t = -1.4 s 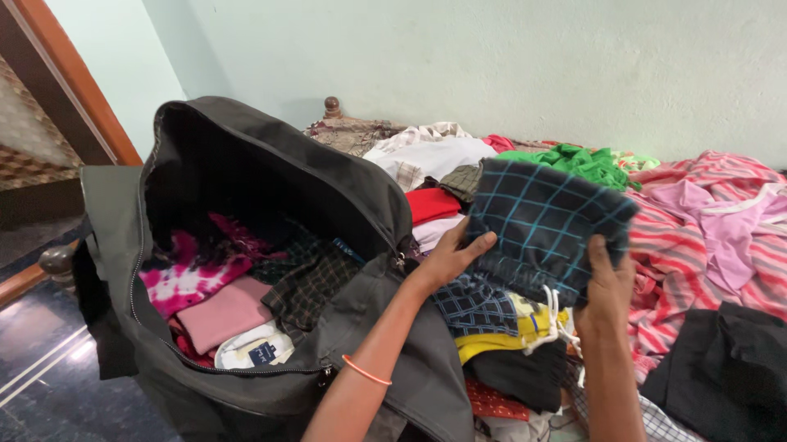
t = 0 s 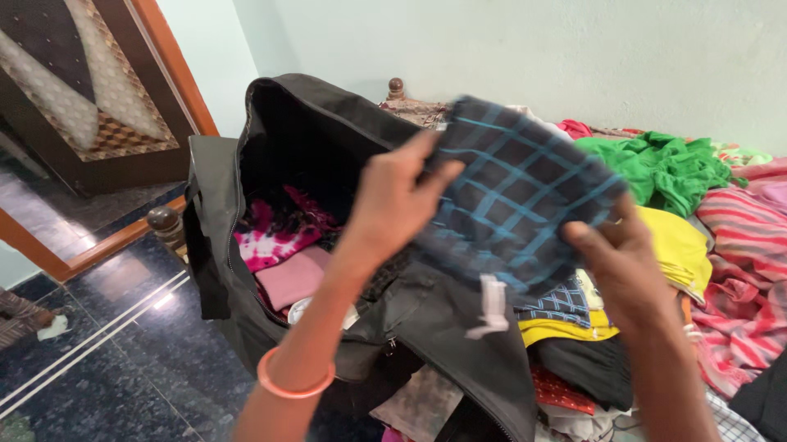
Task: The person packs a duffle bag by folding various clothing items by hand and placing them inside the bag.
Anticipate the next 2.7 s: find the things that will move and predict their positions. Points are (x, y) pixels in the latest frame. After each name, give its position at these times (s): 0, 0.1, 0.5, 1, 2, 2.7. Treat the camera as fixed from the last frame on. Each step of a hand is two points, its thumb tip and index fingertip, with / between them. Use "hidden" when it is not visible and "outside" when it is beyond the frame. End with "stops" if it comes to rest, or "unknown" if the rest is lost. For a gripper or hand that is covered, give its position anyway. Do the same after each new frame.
dark blue checked shorts with white drawstring: (516, 199) (447, 201) (347, 227) (350, 187) (350, 208) (311, 195)
left hand: (458, 167)/(446, 141) (399, 160)/(380, 136) (322, 190)/(318, 175) (321, 145)/(326, 153) (328, 203)/(328, 209) (296, 203)/(275, 200)
right hand: (570, 227)/(587, 180) (503, 237)/(518, 188) (358, 223)/(376, 171) (364, 164)/(373, 143) (364, 176)/(369, 162) (321, 181)/(312, 156)

